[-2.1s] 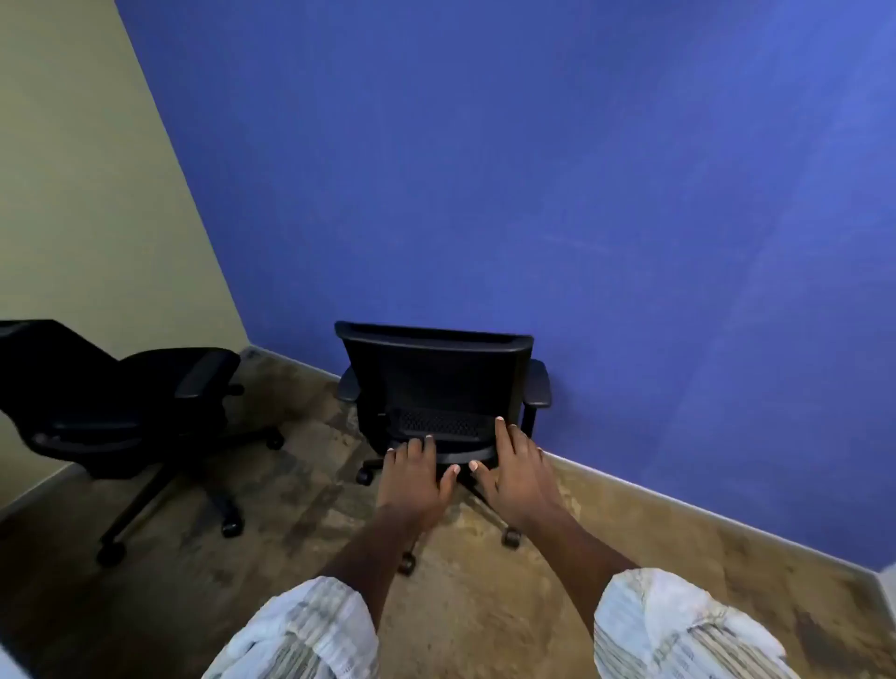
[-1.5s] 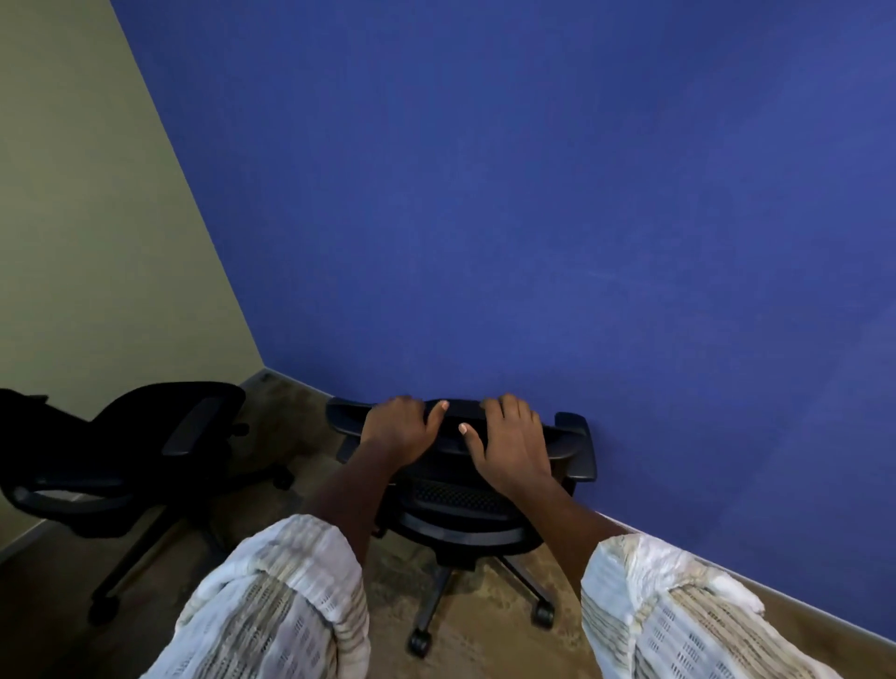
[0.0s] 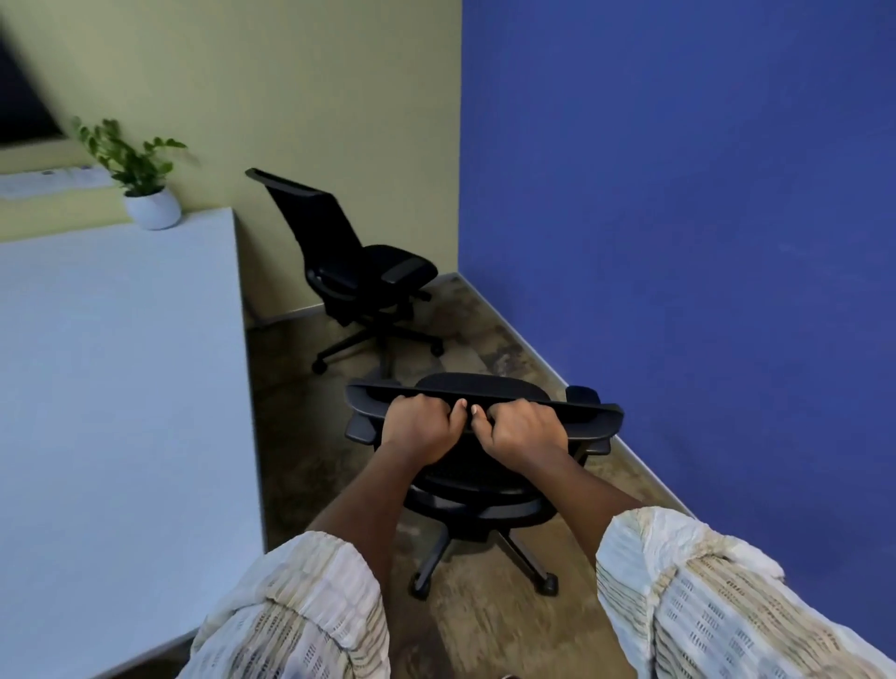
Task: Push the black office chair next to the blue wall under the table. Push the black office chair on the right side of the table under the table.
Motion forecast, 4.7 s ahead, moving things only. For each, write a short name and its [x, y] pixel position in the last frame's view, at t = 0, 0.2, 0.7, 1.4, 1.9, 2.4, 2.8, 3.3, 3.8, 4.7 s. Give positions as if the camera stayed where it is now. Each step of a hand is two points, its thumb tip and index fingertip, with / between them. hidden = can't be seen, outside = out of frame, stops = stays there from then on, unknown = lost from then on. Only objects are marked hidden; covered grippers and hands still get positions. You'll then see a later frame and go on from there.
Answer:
black mesh office chair: [479, 455] [450, 469] [406, 444] [345, 383] [326, 360] [315, 344] [286, 344] [283, 348] [268, 319] [268, 319]
left hand: [460, 399]/[434, 433] [421, 414]/[398, 453] [376, 401]/[366, 443] [354, 314]/[340, 346] [327, 283]/[323, 316] [313, 260]/[319, 288] [288, 266]/[295, 293] [283, 272]/[280, 287] [300, 209]/[290, 217] [362, 189]/[349, 186]
right hand: [475, 405]/[500, 437] [438, 419]/[466, 447] [395, 397]/[423, 413] [352, 306]/[369, 313] [313, 282]/[323, 291] [290, 268]/[295, 275] [271, 266]/[276, 277] [270, 256]/[266, 261] [296, 207]/[290, 203] [339, 179]/[338, 189]

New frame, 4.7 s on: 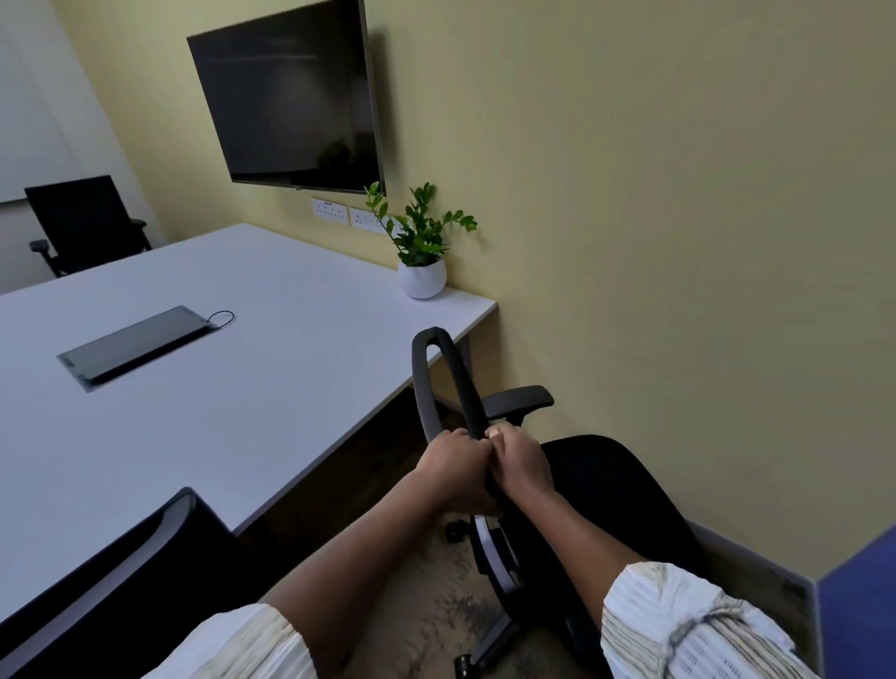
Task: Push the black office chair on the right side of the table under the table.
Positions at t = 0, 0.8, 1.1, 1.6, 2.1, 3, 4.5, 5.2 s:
black mesh office chair: [532, 497] [547, 534] [548, 575] [544, 580] [537, 542] [480, 387] [491, 313] hidden
left hand: [502, 492]/[487, 463] [525, 510]/[500, 511] [520, 542]/[471, 552] [518, 550]/[468, 566] [543, 508]/[500, 546] [492, 342]/[473, 372] [413, 378]/[371, 376] outside
right hand: [496, 428]/[488, 437] [551, 523]/[575, 511] [588, 571]/[604, 566] [596, 575]/[611, 574] [604, 494]/[605, 489] [508, 322]/[503, 327] [417, 347]/[403, 339] outside

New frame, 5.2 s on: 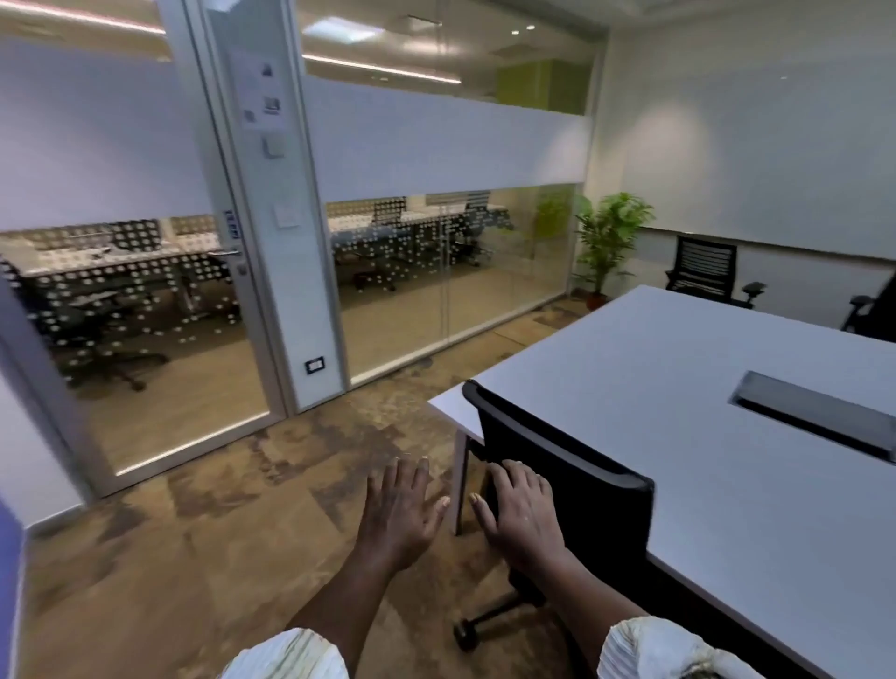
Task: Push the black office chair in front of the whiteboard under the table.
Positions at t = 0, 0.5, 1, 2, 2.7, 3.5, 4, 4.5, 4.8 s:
left hand: [445, 497]/[424, 458] [347, 430]/[329, 410] [325, 346]/[313, 336] [349, 278]/[346, 274] [422, 253]/[423, 250] [502, 234]/[506, 233] [548, 229]/[551, 227] [583, 223]/[585, 220] [600, 217]/[603, 215]
right hand: [471, 494]/[489, 470] [355, 423]/[372, 406] [332, 346]/[346, 339] [352, 273]/[366, 274] [429, 251]/[441, 250] [509, 232]/[521, 233] [556, 225]/[567, 226] [590, 221]/[600, 222] [607, 214]/[617, 215]

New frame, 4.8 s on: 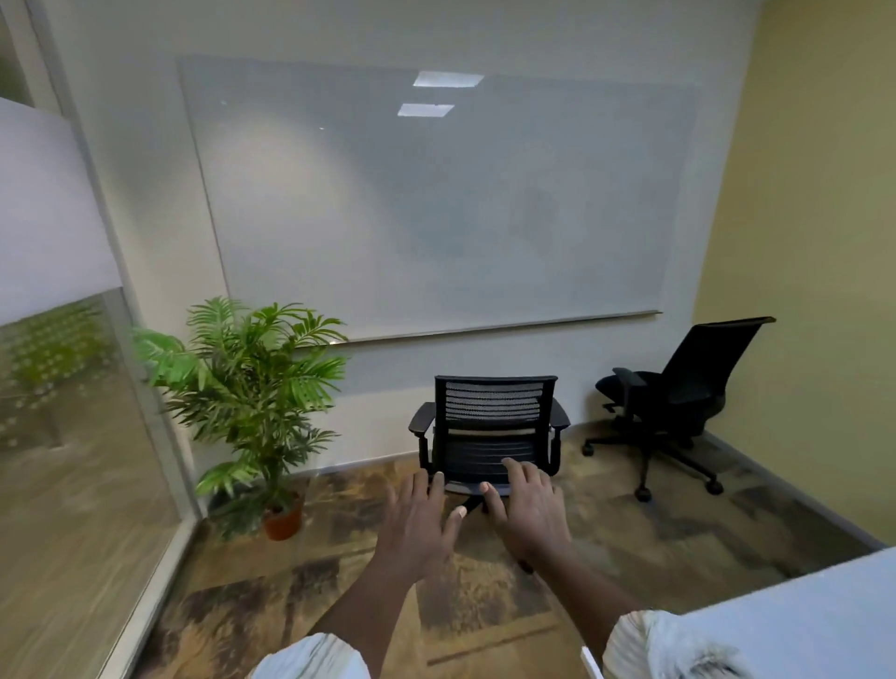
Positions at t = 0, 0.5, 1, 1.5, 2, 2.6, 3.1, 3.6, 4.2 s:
black slatted-back office chair: [491, 441] [491, 441] [491, 441] [495, 414] [492, 399] [507, 392] [529, 400] [542, 409] [547, 427]
left hand: [462, 505]/[441, 472] [470, 412]/[457, 402] [495, 369]/[482, 361] [501, 385]/[490, 380] [503, 371]/[488, 371] [518, 371]/[502, 370] [552, 380]/[538, 383] [574, 389]/[569, 391] [575, 393]/[576, 405]
right hand: [486, 484]/[506, 463] [491, 399]/[506, 391] [514, 365]/[525, 360] [509, 368]/[515, 369] [505, 358]/[513, 370] [522, 356]/[526, 366] [553, 369]/[556, 377] [572, 377]/[574, 381] [563, 383]/[557, 389]

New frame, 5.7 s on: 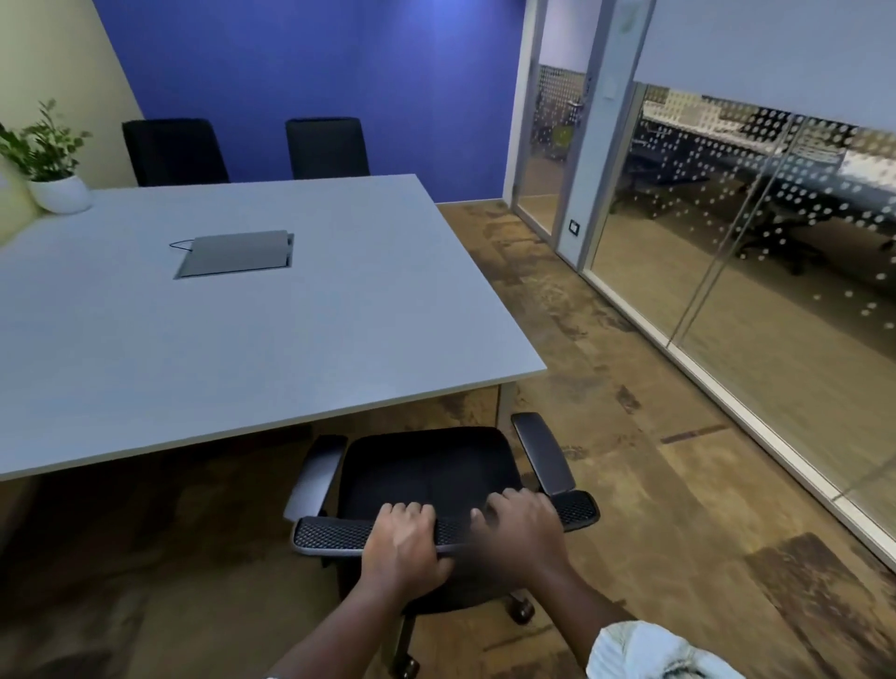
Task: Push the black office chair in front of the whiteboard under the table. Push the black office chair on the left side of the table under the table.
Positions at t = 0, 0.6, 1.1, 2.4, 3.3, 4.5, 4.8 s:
black slatted-back office chair: [434, 518] [395, 473] [394, 444] [349, 414] stops
left hand: [452, 549]/[427, 524] [410, 460]/[388, 442] [413, 409]/[390, 401] [309, 410]/[270, 387] unknown
right hand: [476, 510]/[497, 524] [428, 423]/[446, 437] [430, 376]/[440, 391] [328, 393]/[336, 374] unknown

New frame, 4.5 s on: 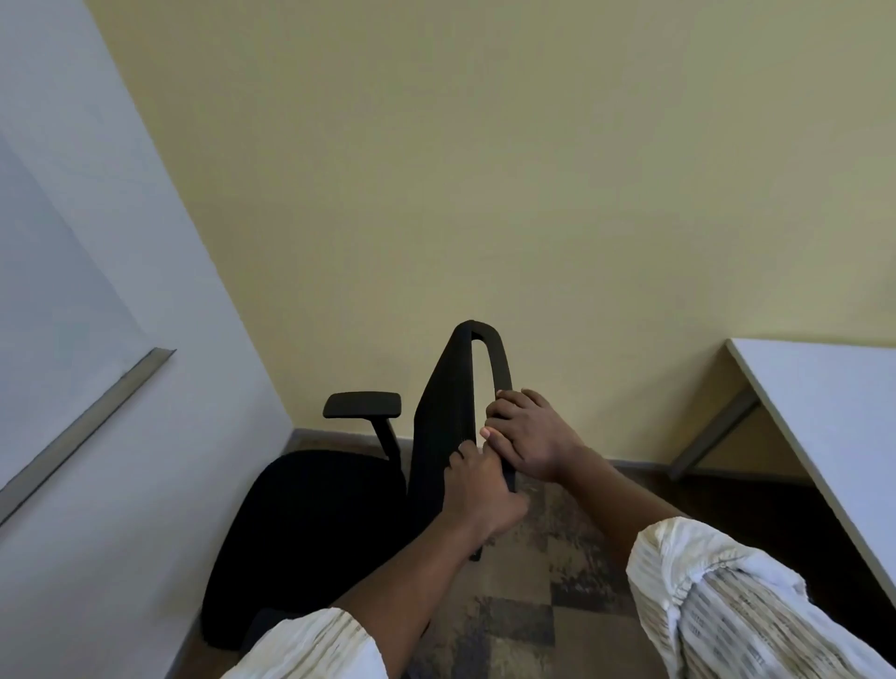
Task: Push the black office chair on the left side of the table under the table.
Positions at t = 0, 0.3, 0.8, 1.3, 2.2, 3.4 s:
black mesh office chair: [399, 490] [474, 521] outside outside outside outside
left hand: [519, 495]/[494, 450] [603, 569]/[578, 495] outside outside [816, 660]/[767, 598] outside
right hand: [487, 429]/[491, 435] [586, 481]/[577, 484] outside/[747, 675] outside outside outside

